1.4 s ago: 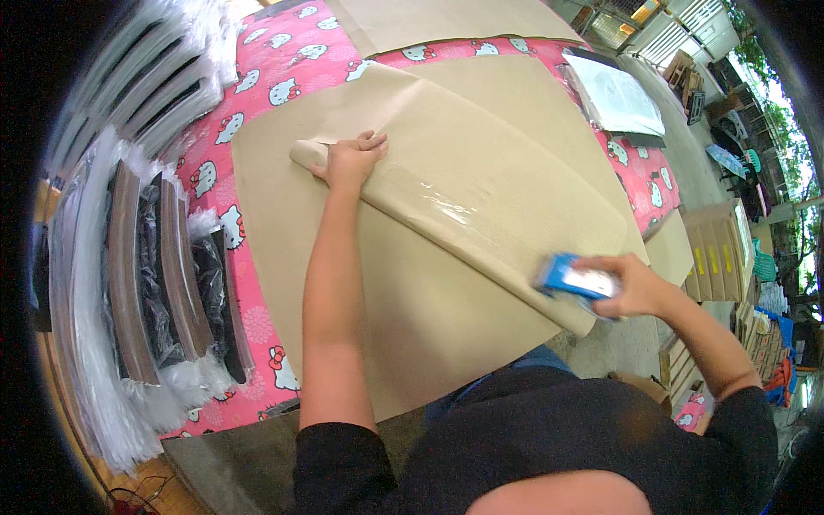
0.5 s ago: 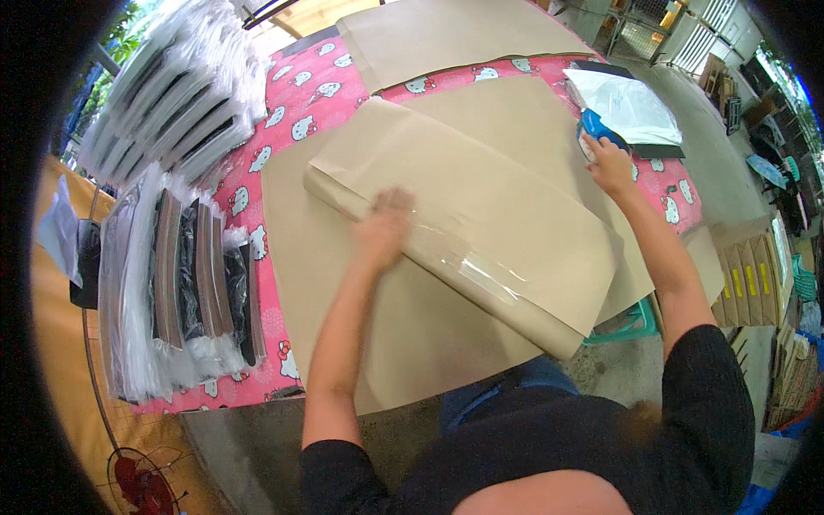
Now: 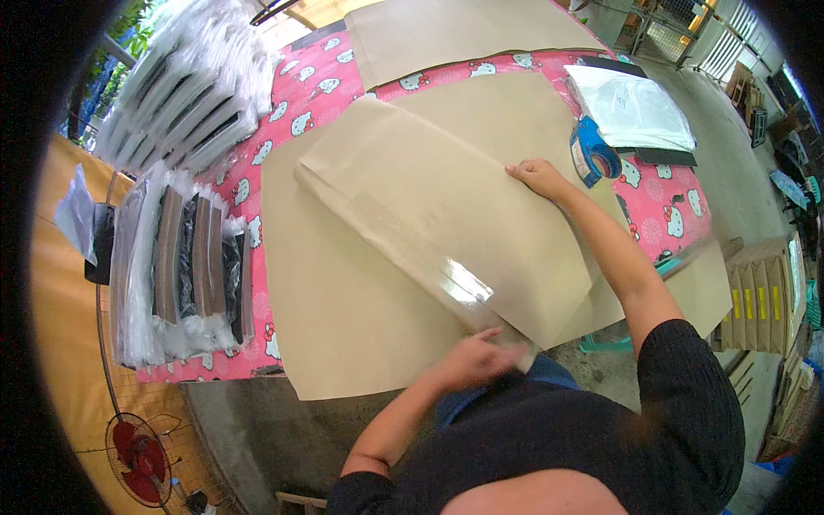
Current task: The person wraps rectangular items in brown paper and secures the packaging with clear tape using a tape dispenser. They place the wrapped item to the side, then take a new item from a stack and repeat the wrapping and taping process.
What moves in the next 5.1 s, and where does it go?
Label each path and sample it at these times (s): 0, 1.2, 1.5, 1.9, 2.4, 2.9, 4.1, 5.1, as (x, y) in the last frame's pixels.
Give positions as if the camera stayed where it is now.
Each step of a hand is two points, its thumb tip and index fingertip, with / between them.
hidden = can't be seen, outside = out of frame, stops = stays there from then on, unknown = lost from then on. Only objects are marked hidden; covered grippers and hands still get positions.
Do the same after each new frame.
brown paper-wrapped package: (444, 219) (454, 215) (447, 224) (451, 223) (437, 219) (442, 222) (447, 225) (432, 200)
right hand: (511, 173)/(520, 181) (464, 111)/(477, 121) (542, 301)/(545, 272) (546, 301)/(568, 266) (414, 364)/(432, 329) (570, 287)/(578, 264) (516, 334)/(535, 342) (505, 291)/(490, 245)

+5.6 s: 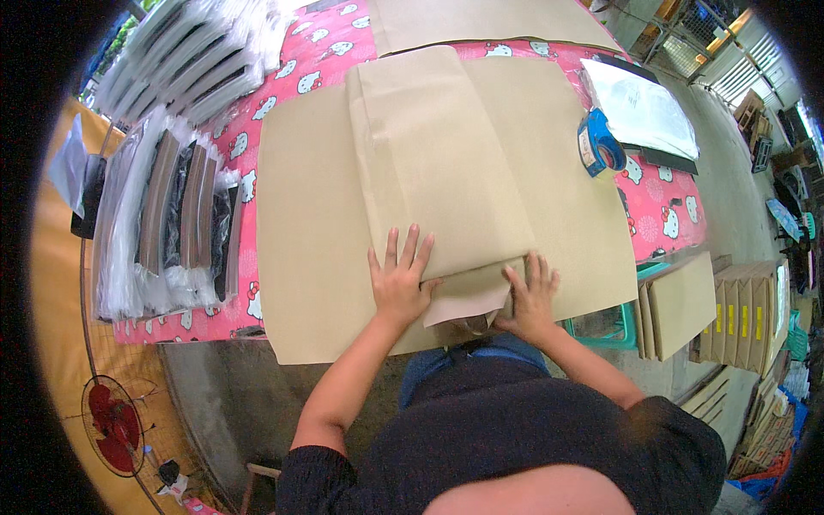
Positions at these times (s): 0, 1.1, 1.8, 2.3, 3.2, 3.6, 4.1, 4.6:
blue tape dispenser: (599, 144) (599, 144) (599, 137) (376, 230) (543, 204) (605, 190) (605, 201) (605, 201)
brown paper-wrapped package: (440, 167) (410, 170) (423, 169) (416, 161) (410, 171) (417, 158) (396, 170) (406, 172)
left hand: (436, 282)/(429, 237) (395, 266)/(344, 242) (400, 265)/(340, 239) (404, 261)/(339, 262) (436, 220)/(405, 193) (507, 216)/(493, 178) (414, 286)/(428, 250) (387, 184)/(366, 159)
right hand: (506, 298)/(508, 263) (419, 256)/(437, 221) (578, 163)/(600, 133) (388, 241)/(361, 205) (518, 198)/(525, 181) (599, 227)/(607, 194) (330, 188)/(323, 165) (483, 188)/(492, 170)

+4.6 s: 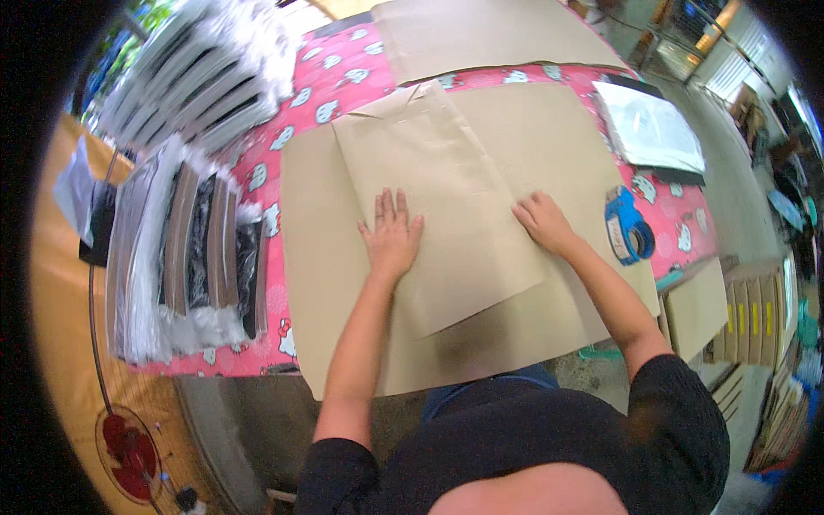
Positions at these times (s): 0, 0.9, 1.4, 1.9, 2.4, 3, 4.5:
brown paper-wrapped package: (438, 206) (439, 209) (439, 193) (433, 196) (440, 188) (442, 193) (448, 184)
left hand: (420, 218)/(396, 193) (414, 268)/(424, 229) (401, 254)/(368, 215) (439, 309)/(426, 295) (401, 240)/(402, 256) (452, 215)/(431, 200) (462, 263)/(453, 218)
right hand: (514, 220)/(520, 200) (412, 324)/(414, 307) (545, 244)/(559, 219) (503, 316)/(499, 299) (485, 325)/(485, 331) (464, 213)/(455, 175) (523, 272)/(544, 228)

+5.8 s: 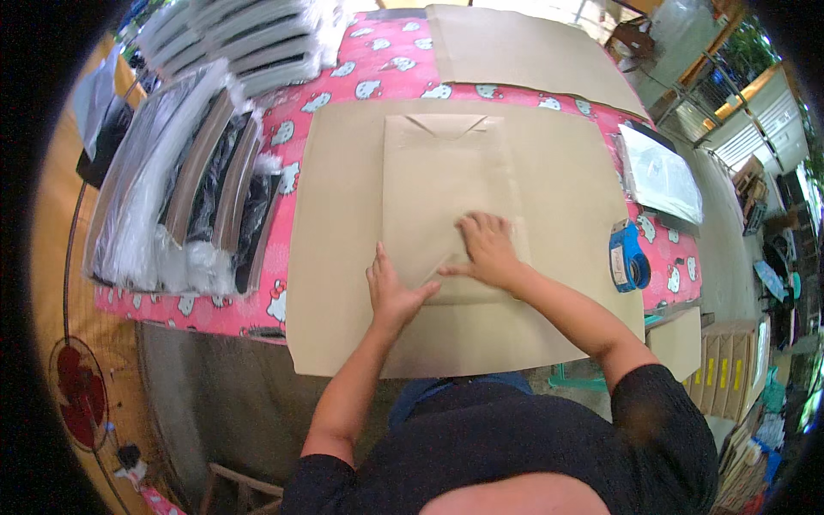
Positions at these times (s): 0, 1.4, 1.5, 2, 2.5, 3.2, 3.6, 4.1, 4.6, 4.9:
blue tape dispenser: (628, 257) (537, 254) (553, 256) (620, 232) (595, 218) stops
brown paper-wrapped package: (451, 203) (444, 209) (446, 209) (447, 203) (452, 200) (600, 202) (721, 333) (668, 343) (671, 346) (686, 344)
left hand: (434, 285)/(378, 244) (426, 275)/(368, 266) (427, 274)/(367, 255) (457, 239)/(401, 219) (383, 253)/(355, 251) (451, 228)/(448, 174) (715, 295)/(701, 289) (655, 324)/(646, 314) (654, 324)/(647, 311) (673, 350)/(664, 341)
right hand: (445, 263)/(464, 222) (549, 261)/(519, 231) (566, 257)/(538, 231) (603, 229)/(611, 211) (513, 269)/(535, 253) (642, 310)/(640, 275) (731, 388)/(725, 384) (673, 374)/(667, 380) (672, 381)/(663, 386) (680, 376)/(687, 378)

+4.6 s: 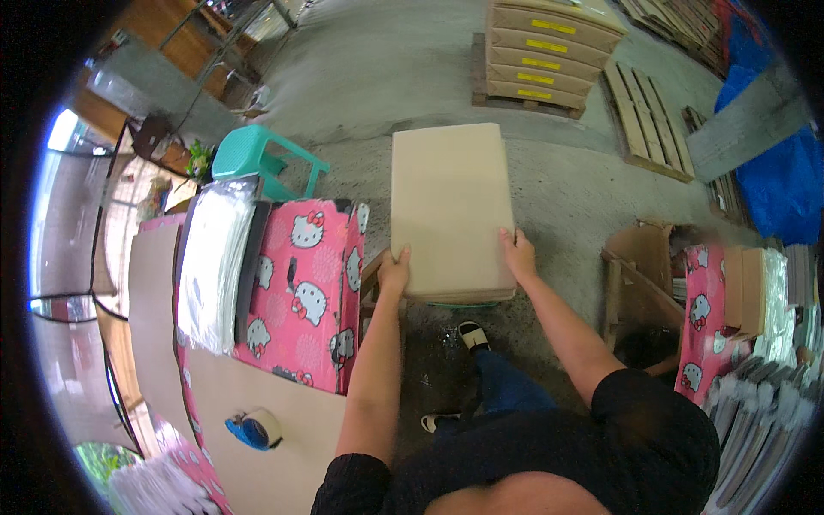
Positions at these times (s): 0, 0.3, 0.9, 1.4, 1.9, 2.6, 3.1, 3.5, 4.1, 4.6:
brown paper-wrapped package: (451, 209) (431, 234) stops
bundle of plastic-sleeved dark panels: outside outside outside outside outside (234, 490) outside outside (262, 513) (265, 500)
left hand: (407, 249)/(391, 249) (415, 305)/(410, 292) outside outside outside outside outside outside outside outside
right hand: (502, 227)/(511, 227) (489, 233)/(502, 209) outside outside outside (258, 513)/(232, 488) outside outside (241, 475)/(208, 447) (254, 477)/(237, 448)

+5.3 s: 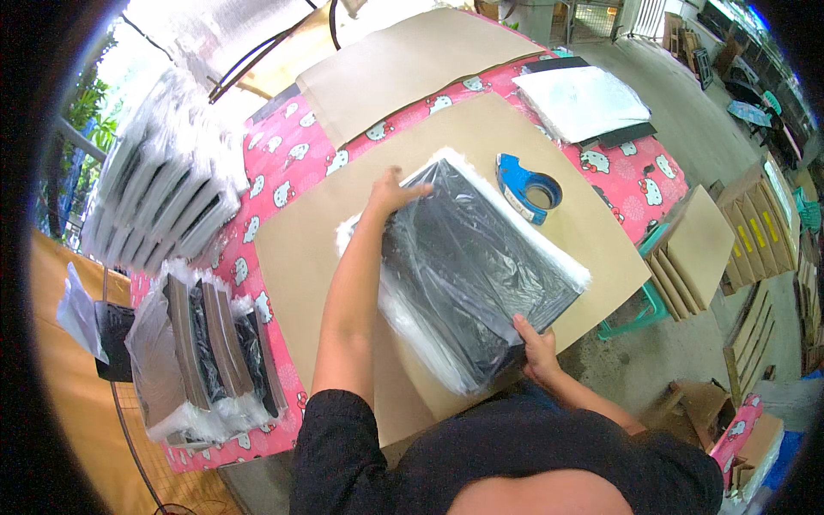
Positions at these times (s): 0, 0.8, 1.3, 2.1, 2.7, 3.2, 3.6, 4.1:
blue tape dispenser: (528, 189) (528, 189) (585, 180) (648, 190) stops
bundle of plastic-sleeved dark panels: (463, 270) (440, 245) (441, 248) (440, 248) (440, 248) hidden hidden hidden
brown wrapping paper sheet: (328, 264) (328, 264) (328, 264) (360, 317) (364, 326) (441, 250) (447, 252) (445, 262)
left hand: (427, 187)/(396, 174) (423, 320)/(404, 316) (415, 333)/(403, 330) (348, 428)/(330, 430) (322, 436)/(306, 429) (554, 345)/(554, 326) (355, 268)/(338, 261) (424, 289)/(390, 282)
right hand: (516, 318)/(521, 306) (497, 341)/(502, 336) (576, 202)/(590, 193) (620, 238)/(635, 231) (642, 216)/(642, 206) (474, 341)/(476, 332) (494, 171)/(498, 159) (441, 203)/(430, 176)

